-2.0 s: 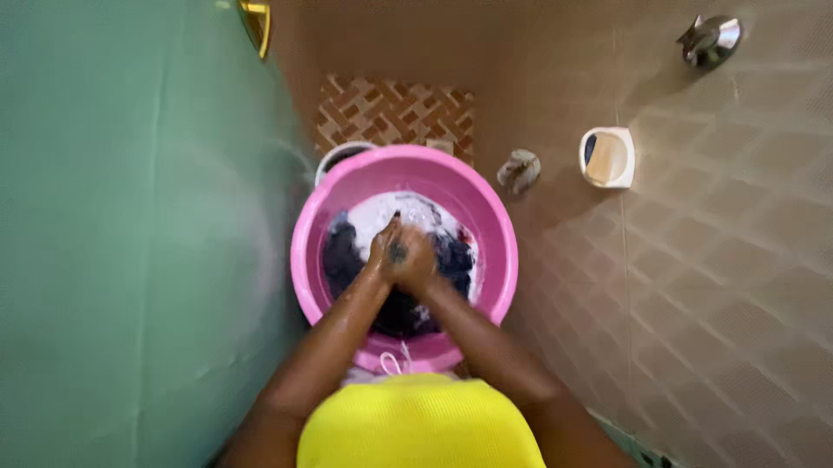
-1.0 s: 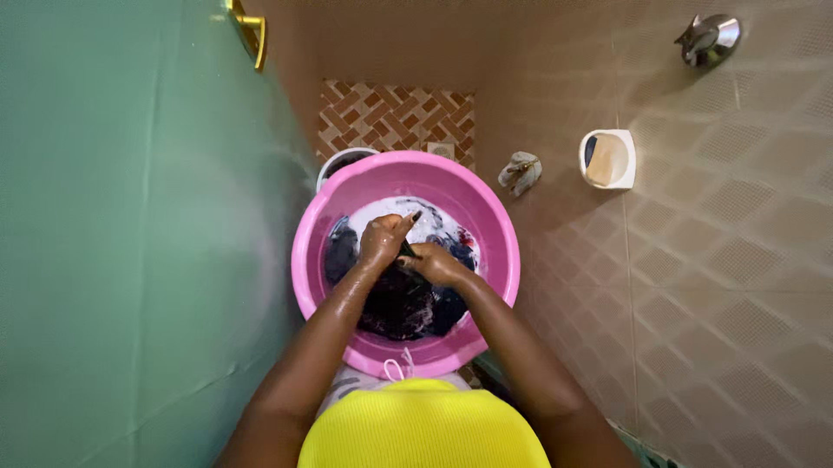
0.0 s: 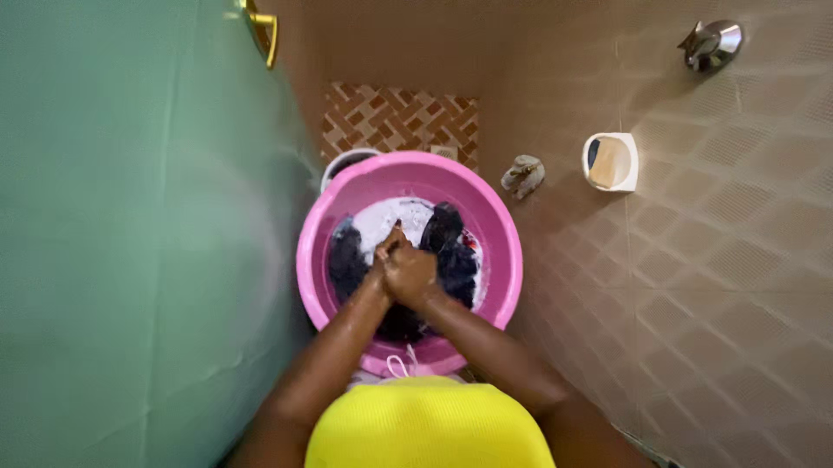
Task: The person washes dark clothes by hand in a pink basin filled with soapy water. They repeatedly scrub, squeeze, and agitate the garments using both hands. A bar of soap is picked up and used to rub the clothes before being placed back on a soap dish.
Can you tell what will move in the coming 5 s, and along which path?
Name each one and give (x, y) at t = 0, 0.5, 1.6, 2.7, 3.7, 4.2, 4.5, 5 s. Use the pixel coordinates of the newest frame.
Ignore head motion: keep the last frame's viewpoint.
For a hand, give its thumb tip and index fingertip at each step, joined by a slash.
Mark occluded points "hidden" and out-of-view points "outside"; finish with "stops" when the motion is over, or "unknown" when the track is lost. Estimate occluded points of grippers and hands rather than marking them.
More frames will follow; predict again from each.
black garment: (436, 254) (404, 315) (400, 294) (407, 310) (406, 286) (415, 287) (416, 329) (425, 302)
left hand: (400, 227)/(407, 238) (391, 233)/(400, 239) (379, 230)/(365, 236) (394, 243)/(402, 245) (390, 235)/(397, 246) (402, 262)/(401, 262) (405, 238)/(416, 241) (410, 242)/(421, 245)
right hand: (384, 249)/(400, 267) (373, 252)/(389, 266) (410, 229)/(432, 234) (378, 257)/(387, 243) (404, 257)/(396, 246) (441, 250)/(431, 245) (398, 269)/(406, 270) (419, 231)/(420, 244)

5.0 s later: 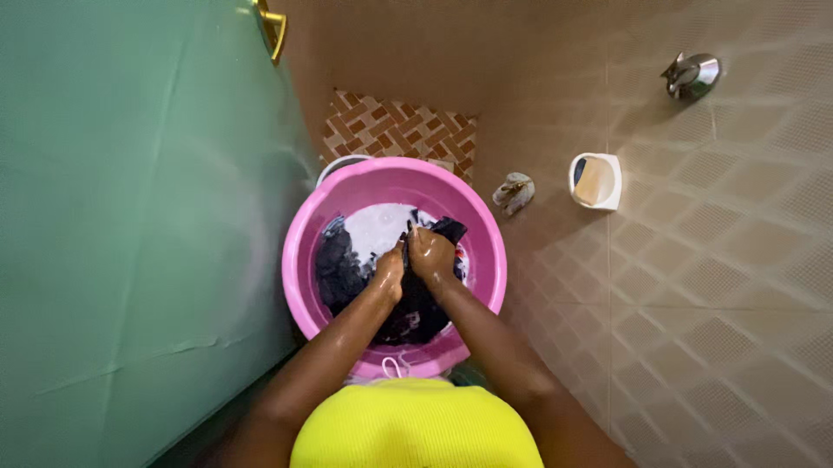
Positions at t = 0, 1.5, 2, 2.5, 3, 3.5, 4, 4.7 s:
black garment: (411, 302) (411, 303) (404, 319) (415, 298) (414, 298) (417, 282) (413, 296) (411, 291)
left hand: (401, 243)/(412, 247) (413, 255)/(415, 258) (403, 243)/(414, 249) (398, 237)/(413, 240) (413, 241)/(416, 247) (394, 278)/(398, 257) (406, 249)/(411, 252) (380, 244)/(389, 246)
right hand: (410, 230)/(410, 243) (429, 263)/(430, 250) (402, 255)/(411, 255) (407, 230)/(413, 243) (419, 251)/(417, 254) (467, 230)/(459, 233) (449, 256)/(439, 249) (434, 257)/(427, 263)

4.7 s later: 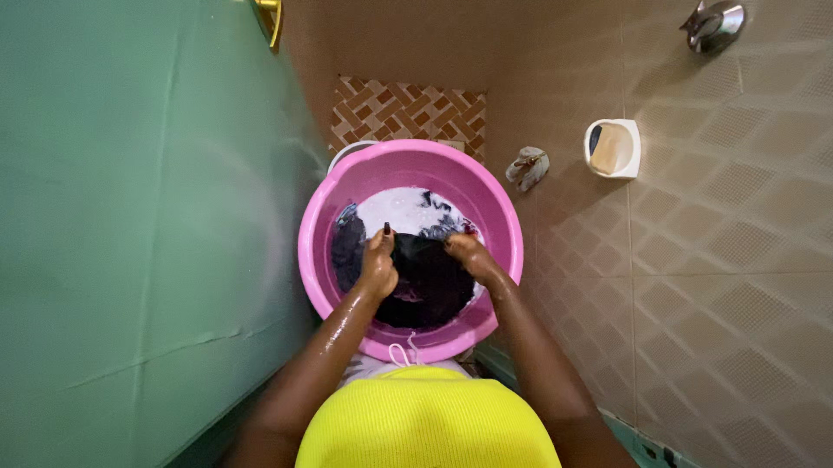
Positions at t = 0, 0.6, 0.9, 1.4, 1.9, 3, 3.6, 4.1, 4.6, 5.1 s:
black garment: (422, 279) (441, 261) (444, 268) (416, 294) (396, 285) (403, 311) (407, 267) (413, 276) (417, 305) (414, 318)
left hand: (387, 235)/(397, 236) (409, 230)/(416, 238) (403, 224)/(410, 233) (399, 234)/(405, 244) (387, 219)/(382, 234) (386, 246)/(382, 248) (374, 228)/(376, 221) (390, 231)/(396, 220) (410, 242)/(416, 242) (408, 234)/(414, 241)
right hand: (442, 244)/(435, 250) (382, 256)/(397, 257) (379, 254)/(392, 254) (391, 219)/(402, 221) (413, 260)/(416, 260) (404, 230)/(404, 231) (442, 223)/(437, 216) (433, 259)/(425, 244) (406, 228)/(406, 237) (405, 236)/(406, 247)

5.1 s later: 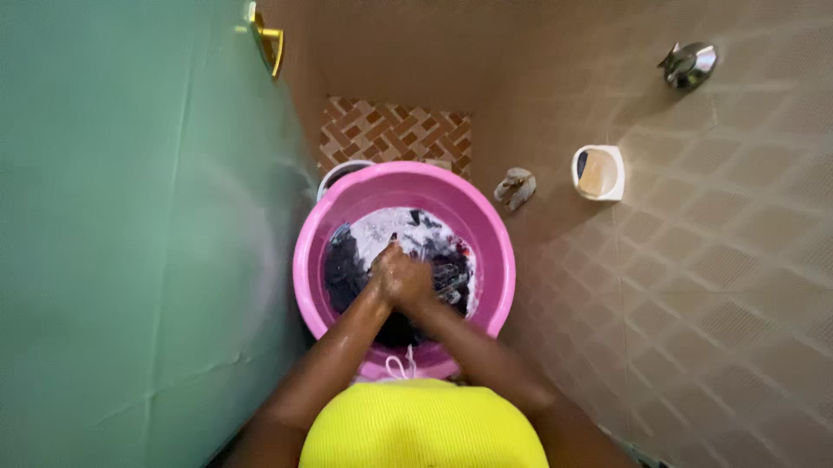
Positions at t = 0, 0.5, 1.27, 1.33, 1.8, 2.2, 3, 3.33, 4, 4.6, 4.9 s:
black garment: (406, 325) (407, 290) (407, 297) (409, 296) (406, 326) (402, 330) (405, 331) (408, 292) (410, 291) (433, 294) (437, 287)
left hand: (401, 242)/(407, 249) (390, 227)/(390, 249) (391, 248)/(392, 253) (391, 249)/(393, 255) (398, 251)/(407, 255) (399, 248)/(408, 255) (397, 236)/(403, 250) (392, 222)/(397, 238) (396, 261)/(402, 254) (397, 244)/(407, 245) (408, 254)/(418, 255)
right hand: (400, 244)/(400, 255) (425, 229)/(415, 245) (422, 265)/(417, 264) (423, 262)/(419, 262) (407, 255)/(413, 267) (388, 262)/(400, 277) (404, 240)/(409, 253) (412, 254)/(405, 256) (427, 255)/(421, 248) (371, 284)/(379, 257) (406, 245)/(403, 238)

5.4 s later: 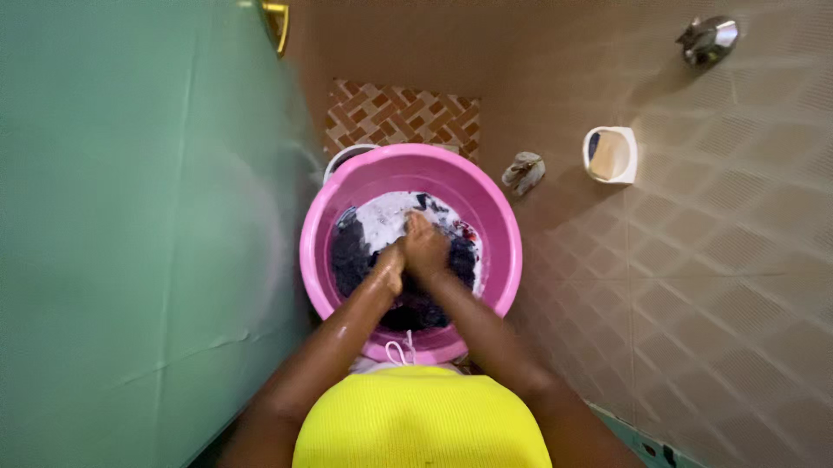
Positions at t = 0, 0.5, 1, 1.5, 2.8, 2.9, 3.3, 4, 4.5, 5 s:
black garment: (414, 302) (420, 278) (418, 275) (415, 273) (415, 276) (421, 276) (428, 286) (425, 291) (418, 304) (426, 282)
left hand: (411, 241)/(422, 244) (413, 234)/(423, 242) (419, 248)/(419, 248) (395, 236)/(400, 230) (394, 247)/(380, 245) (407, 264)/(384, 234) (427, 257)/(426, 248) (415, 233)/(419, 234) (418, 229)/(423, 230) (443, 250)/(443, 245)
right hand: (412, 220)/(410, 214) (420, 217)/(419, 218) (453, 229)/(458, 216) (439, 247)/(442, 243) (447, 242)/(459, 250) (436, 241)/(454, 252) (440, 248)/(449, 245) (429, 214)/(431, 215) (424, 218)/(424, 218) (432, 217)/(433, 220)

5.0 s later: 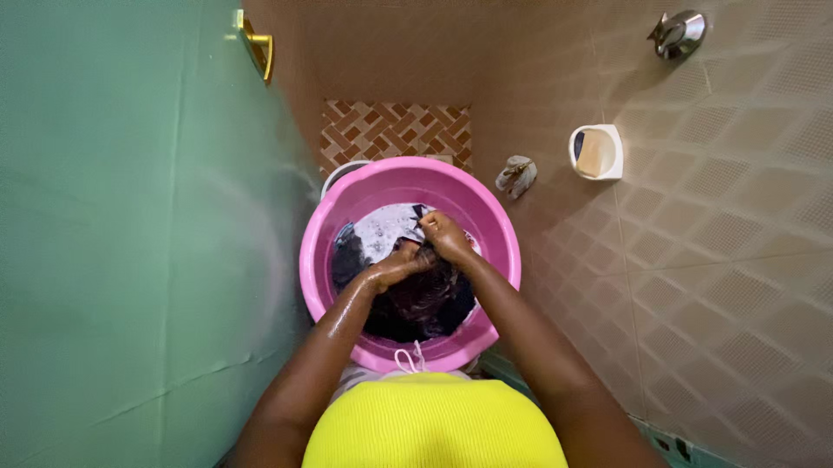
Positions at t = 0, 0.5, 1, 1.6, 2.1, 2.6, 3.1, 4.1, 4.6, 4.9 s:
black garment: (419, 289) (426, 277) (433, 276) (416, 298) (417, 279) (399, 299) (400, 284) (431, 273) (399, 278) (392, 279)
left hand: (432, 255)/(433, 250) (418, 252)/(415, 233) (393, 240)/(395, 238) (405, 241)/(409, 245) (390, 222)/(394, 237) (409, 272)/(407, 235) (378, 247)/(376, 240) (391, 234)/(405, 238) (377, 215)/(403, 226) (391, 227)/(396, 233)
right hand: (421, 224)/(422, 227) (480, 232)/(442, 222) (362, 261)/(372, 263) (420, 208)/(426, 204) (443, 223)/(427, 222) (401, 250)/(402, 253) (411, 232)/(413, 238) (381, 252)/(380, 252) (412, 281)/(414, 262) (409, 289)/(407, 268)

